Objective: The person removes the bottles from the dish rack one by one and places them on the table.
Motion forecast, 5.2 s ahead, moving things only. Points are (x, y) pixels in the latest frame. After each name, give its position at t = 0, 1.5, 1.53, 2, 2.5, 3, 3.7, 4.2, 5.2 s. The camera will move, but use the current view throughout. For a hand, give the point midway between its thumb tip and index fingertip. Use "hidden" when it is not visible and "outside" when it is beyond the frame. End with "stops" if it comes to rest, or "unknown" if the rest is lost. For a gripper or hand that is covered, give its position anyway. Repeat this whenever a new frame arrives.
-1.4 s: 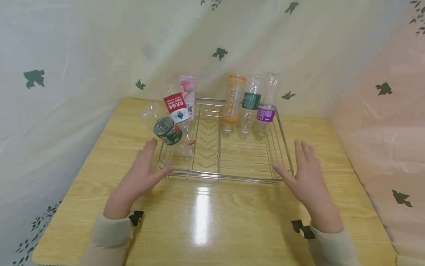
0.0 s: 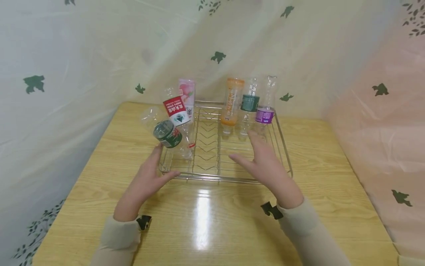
clear bottle with green floral label: (167, 134) (167, 134) (167, 134) (167, 134) (167, 134) (167, 136) (169, 132) (178, 123) (214, 123)
right hand: (239, 141) (188, 141) (188, 141) (176, 139) (172, 141) (172, 143) (174, 137) (180, 133) (216, 131)

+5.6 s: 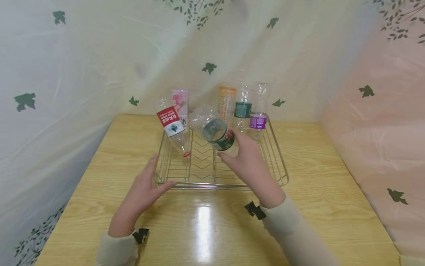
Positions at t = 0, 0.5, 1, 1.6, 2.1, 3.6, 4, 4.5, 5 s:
clear bottle with green floral label: (218, 134) (227, 139) (231, 143) (232, 150) (229, 154) (217, 162) (216, 164) (213, 163) (202, 159)
left hand: (166, 167) (166, 167) (169, 164) (178, 157) (189, 155) (211, 166) (211, 167) (207, 167) (199, 164)
right hand: (222, 142) (232, 145) (239, 149) (241, 155) (241, 157) (229, 164) (228, 165) (227, 163) (236, 156)

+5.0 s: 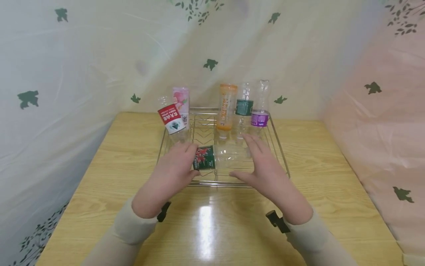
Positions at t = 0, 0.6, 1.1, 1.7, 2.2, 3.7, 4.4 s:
clear bottle with green floral label: (203, 157) (194, 155) (184, 149) (169, 141) (150, 135) (134, 137) (135, 137)
left hand: (200, 162) (191, 158) (181, 152) (169, 145) (150, 140) (136, 140) (139, 141)
right hand: (237, 154) (262, 150) (274, 157) (278, 162) (276, 164) (276, 166) unknown

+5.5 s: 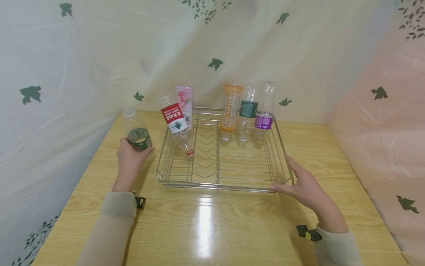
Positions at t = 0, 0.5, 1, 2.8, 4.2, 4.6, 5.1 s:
left hand: (143, 143) (143, 144) (137, 133) (135, 112) (169, 121) stops

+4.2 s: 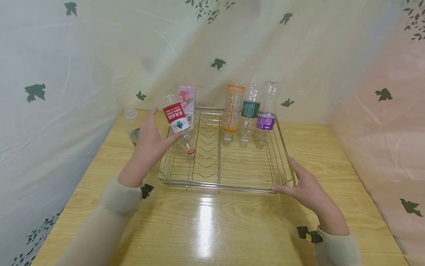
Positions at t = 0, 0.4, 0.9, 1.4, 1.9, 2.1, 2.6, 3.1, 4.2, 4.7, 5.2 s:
left hand: (171, 120) (172, 120) (173, 121) (175, 122) (179, 123) (180, 123) (180, 122) (178, 122) (178, 118) (182, 119) (187, 123)

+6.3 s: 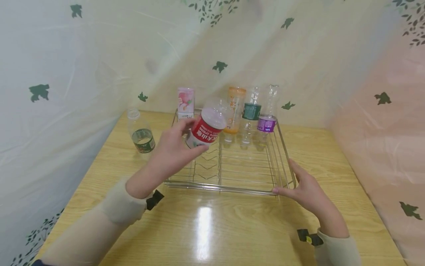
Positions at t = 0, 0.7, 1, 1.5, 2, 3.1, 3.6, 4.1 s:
clear bottle with red and white label: (205, 132) (211, 139) (213, 142) (217, 145) (221, 149) (230, 161) (234, 164) (234, 166)
left hand: (204, 134) (211, 143) (213, 145) (216, 148) (218, 151) (225, 160) (228, 161) (228, 162)
right hand: (283, 173) (283, 173) (284, 171) (280, 164) (271, 161) (242, 164) (237, 166) (237, 167)

